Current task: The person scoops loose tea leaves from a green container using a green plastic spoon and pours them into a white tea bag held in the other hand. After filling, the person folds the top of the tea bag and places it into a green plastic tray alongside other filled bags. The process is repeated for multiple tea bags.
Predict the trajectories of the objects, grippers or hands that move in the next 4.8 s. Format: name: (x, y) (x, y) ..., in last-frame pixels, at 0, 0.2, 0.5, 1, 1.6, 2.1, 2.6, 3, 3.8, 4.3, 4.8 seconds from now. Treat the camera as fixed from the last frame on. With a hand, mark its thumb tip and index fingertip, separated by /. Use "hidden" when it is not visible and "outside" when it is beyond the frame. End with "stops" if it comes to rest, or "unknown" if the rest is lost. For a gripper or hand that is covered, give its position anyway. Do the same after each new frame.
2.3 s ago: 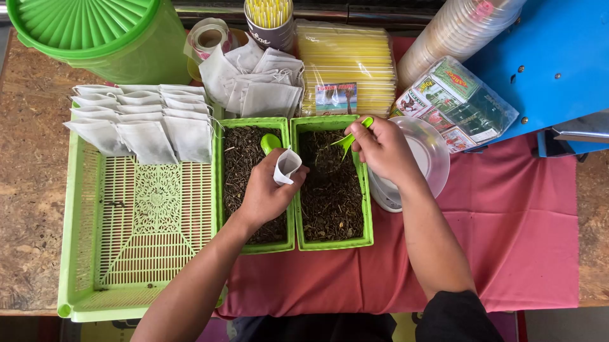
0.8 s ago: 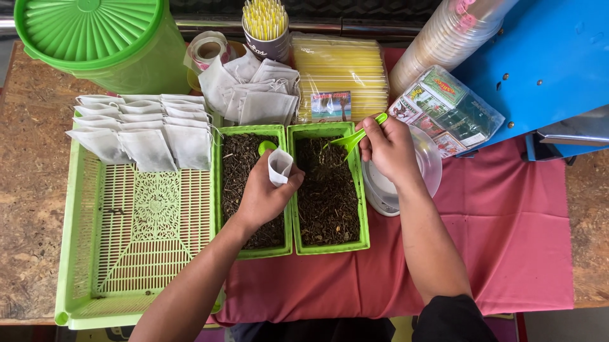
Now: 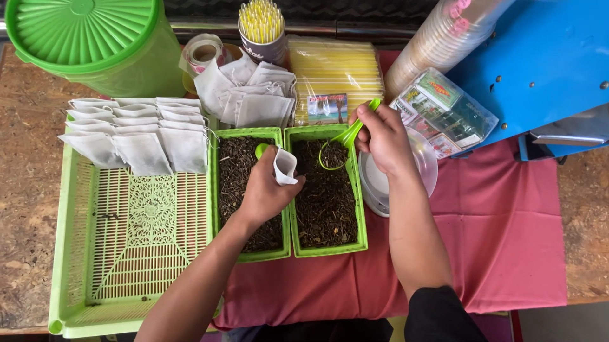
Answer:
green plastic spoon: (347, 138) (347, 138) (346, 135) (349, 134) (326, 146) (322, 148) (314, 153) (312, 155) (309, 160) (308, 159) (299, 166)
left hand: (298, 179)/(285, 163) (297, 180)/(284, 163) (302, 183)/(283, 163) (308, 187)/(287, 163) (303, 182)/(286, 170) (304, 185)/(283, 162) (306, 185)/(283, 161) (304, 187)/(287, 158) (299, 190)/(290, 166) (299, 188)/(290, 162) (297, 182)/(280, 153)
right hand: (361, 105)/(351, 119) (361, 107)/(352, 119) (364, 106)/(353, 118) (368, 106)/(357, 117) (342, 122)/(335, 132) (335, 128)/(327, 136) (324, 136)/(319, 144) (323, 137)/(318, 145) (318, 143)/(314, 150) (318, 144)/(313, 149) (300, 157)/(296, 161)

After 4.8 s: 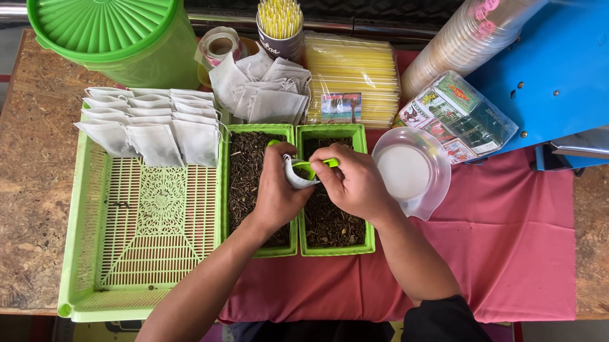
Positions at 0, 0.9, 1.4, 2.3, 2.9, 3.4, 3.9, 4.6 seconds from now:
white tea bag: (296, 174) (288, 167) (283, 164) (280, 166) (295, 168) (290, 167) stops
green plastic spoon: (312, 166) (306, 164) (345, 141) (341, 147) (331, 139) (324, 151) (329, 166) (352, 146)
left hand: (307, 181)/(293, 151) (298, 178)/(281, 142) (297, 167)/(291, 158) (300, 168)/(296, 163) (310, 183)/(298, 153) (306, 178)/(298, 154) stops
right hand: (314, 157)/(310, 160) (312, 161)/(303, 159) (356, 131)/(348, 131) (344, 141)/(339, 136) (336, 136)/(325, 128) (328, 151)/(322, 144) (328, 158)/(327, 162) (369, 130)/(359, 134)

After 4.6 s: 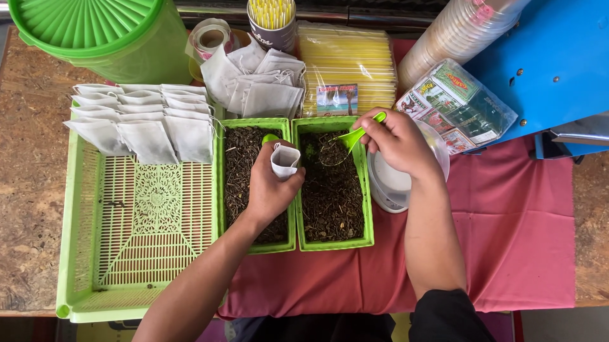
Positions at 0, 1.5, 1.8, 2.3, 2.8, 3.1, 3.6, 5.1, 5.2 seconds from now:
white tea bag: (285, 161) (279, 158) (281, 158) (283, 158) (285, 159) (284, 160) (286, 161) (298, 159) (297, 160)
green plastic spoon: (349, 140) (361, 132) (361, 131) (362, 130) (362, 133) (364, 128) (362, 130) (326, 143) (325, 142)
left hand: (302, 172)/(293, 151) (296, 163)/(281, 145) (298, 163)/(283, 145) (301, 163)/(285, 145) (305, 166)/(286, 146) (304, 165)/(285, 146) (306, 167)/(286, 146) (308, 173)/(286, 132) (304, 172)/(287, 138)
right hand: (366, 122)/(356, 127) (382, 110)/(371, 116) (382, 110)/(371, 117) (382, 109)/(372, 116) (382, 110)/(371, 116) (383, 109)/(373, 113) (384, 108)/(373, 114) (344, 131)/(331, 133) (342, 132)/(329, 134)

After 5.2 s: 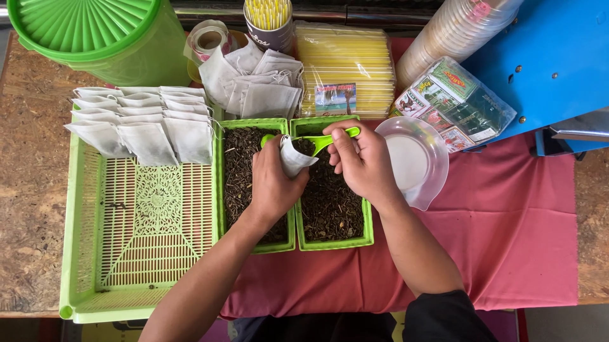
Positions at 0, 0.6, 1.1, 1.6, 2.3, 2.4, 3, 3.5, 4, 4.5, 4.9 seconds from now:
white tea bag: (295, 160) (293, 161) (293, 159) (289, 159) (284, 162) (282, 161) (281, 157) (283, 158) (286, 157) (290, 157) (308, 159)
green plastic spoon: (322, 142) (322, 143) (321, 142) (315, 143) (306, 146) (310, 140) (328, 124) (341, 133) (339, 134) stops
left hand: (302, 171)/(284, 138) (299, 172)/(286, 151) (301, 173)/(286, 146) (299, 169)/(286, 144) (300, 166)/(287, 143) (298, 164)/(284, 142) (298, 164)/(282, 142) (299, 164)/(284, 143) (299, 166)/(287, 146) (302, 167)/(285, 145) (323, 184)/(303, 142)
right hand: (338, 131)/(326, 133) (338, 131)/(328, 133) (338, 130)/(329, 130) (336, 133)/(325, 132) (328, 142)/(317, 138) (334, 141)/(321, 138) (351, 128)/(339, 118) (348, 129)/(345, 123) (361, 118)/(361, 105) (305, 164)/(294, 158) (323, 151)/(314, 149)

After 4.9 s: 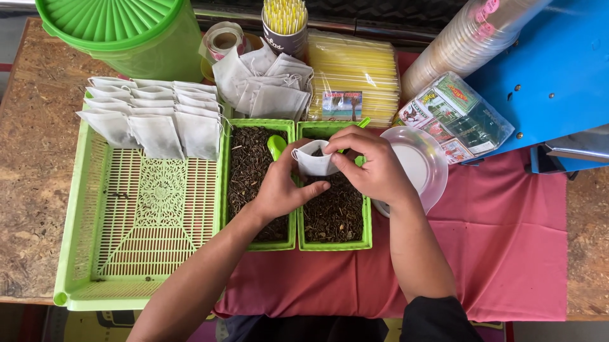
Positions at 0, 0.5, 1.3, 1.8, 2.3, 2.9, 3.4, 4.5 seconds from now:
left hand: (327, 185)/(311, 144) (321, 175)/(309, 172) (320, 175)/(313, 170) (323, 171)/(311, 170) (320, 169)/(308, 164) (312, 163)/(307, 171) (307, 160)/(308, 167) (318, 169)/(310, 169)
right hand: (332, 152)/(323, 150) (336, 152)/(326, 144) (335, 162)/(325, 110) (323, 162)/(319, 148) (316, 159)/(315, 154) (316, 151)/(322, 153) (317, 147)/(322, 153) (334, 142)/(333, 134)

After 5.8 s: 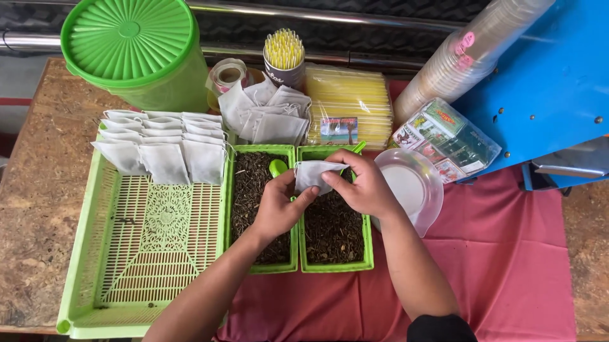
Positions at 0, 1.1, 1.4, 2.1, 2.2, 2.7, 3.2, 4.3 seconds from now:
white tea bag: (318, 177) (312, 171) (318, 169) (387, 173) (393, 170) (404, 171) (413, 169) (412, 170)
left hand: (316, 189)/(310, 183) (316, 183)/(313, 188) (320, 184)/(315, 183) (385, 187)/(380, 171) (383, 186)/(380, 172) (395, 187)/(383, 179) (410, 186)/(393, 182) (407, 186)/(396, 179)
right hand: (324, 173)/(322, 167) (318, 166)/(318, 166) (330, 167)/(328, 161) (397, 176)/(406, 178) (404, 178)/(411, 176) (456, 207)/(457, 206) (408, 237)/(405, 233) (416, 243)/(416, 234)

